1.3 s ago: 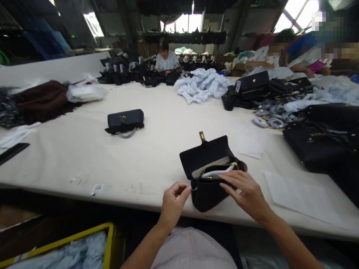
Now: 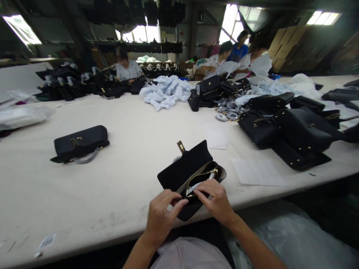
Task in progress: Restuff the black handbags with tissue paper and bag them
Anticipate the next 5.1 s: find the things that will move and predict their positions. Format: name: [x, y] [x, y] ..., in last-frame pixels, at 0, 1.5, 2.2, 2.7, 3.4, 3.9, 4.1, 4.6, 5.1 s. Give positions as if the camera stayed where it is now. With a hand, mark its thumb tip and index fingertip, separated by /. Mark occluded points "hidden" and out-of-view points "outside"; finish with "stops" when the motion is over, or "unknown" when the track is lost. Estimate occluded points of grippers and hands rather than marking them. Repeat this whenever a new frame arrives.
black handbag with gold clasp: [190, 182] [199, 188] [197, 189] [201, 196] [177, 185] [180, 192] [179, 190] [181, 190] [183, 189]
left hand: [181, 198]/[177, 199] [180, 190]/[178, 180] [180, 191]/[179, 184] [183, 198]/[182, 192] [169, 194]/[169, 186] [189, 200]/[197, 190] [193, 194]/[198, 190] [198, 194]/[205, 185] [189, 194]/[193, 187]
right hand: [197, 191]/[196, 194] [246, 215]/[245, 219] [220, 178]/[215, 167] [221, 187]/[220, 192] [198, 193]/[198, 202] [204, 201]/[197, 190] [204, 192]/[195, 186] [203, 194]/[199, 193] [202, 191]/[197, 187]

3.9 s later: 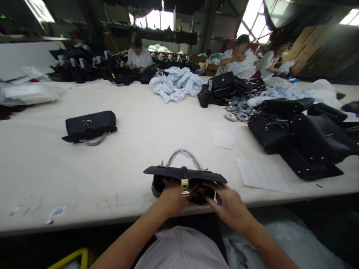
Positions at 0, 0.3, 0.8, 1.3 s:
left hand: [193, 193]/[201, 184] [197, 188]/[202, 185] [202, 188]/[210, 181] [193, 187]/[198, 181]
right hand: [207, 196]/[201, 185] [208, 187]/[199, 181] [207, 189]/[203, 188] [206, 186]/[201, 181]

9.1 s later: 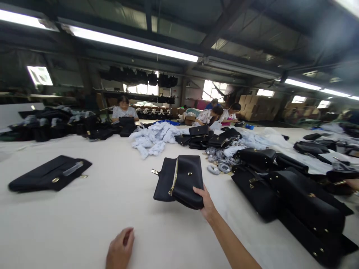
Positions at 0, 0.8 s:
black handbag with gold clasp: [181, 180] outside
right hand: [195, 188]/[197, 177] outside

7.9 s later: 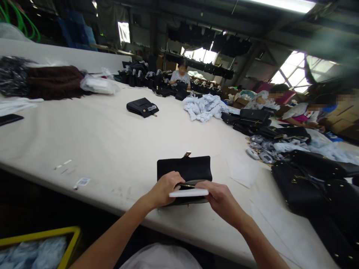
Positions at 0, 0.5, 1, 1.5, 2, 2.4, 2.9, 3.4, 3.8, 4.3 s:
black handbag with gold clasp: [184, 179] [184, 181] [167, 171] [172, 174] [177, 177] [173, 180] [172, 177] [171, 176] [169, 173] [175, 183]
white padding sheet: [189, 193] [190, 199] [179, 190] [182, 191] [181, 191] [180, 191] [179, 187] [198, 186] stops
left hand: [179, 185]/[186, 186] [172, 187]/[178, 184] [169, 183]/[172, 180] unknown
right hand: [205, 190]/[197, 191] [202, 191]/[199, 196] [185, 198]/[177, 185] [187, 190]/[188, 192] unknown

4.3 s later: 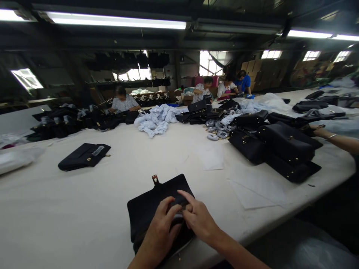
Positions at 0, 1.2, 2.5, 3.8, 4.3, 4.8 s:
black handbag with gold clasp: [160, 217] [173, 215] [169, 239] [182, 211] stops
left hand: [174, 220]/[178, 214] [187, 228]/[191, 223] [164, 242]/[167, 243] unknown
right hand: [185, 215]/[177, 193] [192, 217]/[191, 215] [191, 234]/[189, 234] unknown

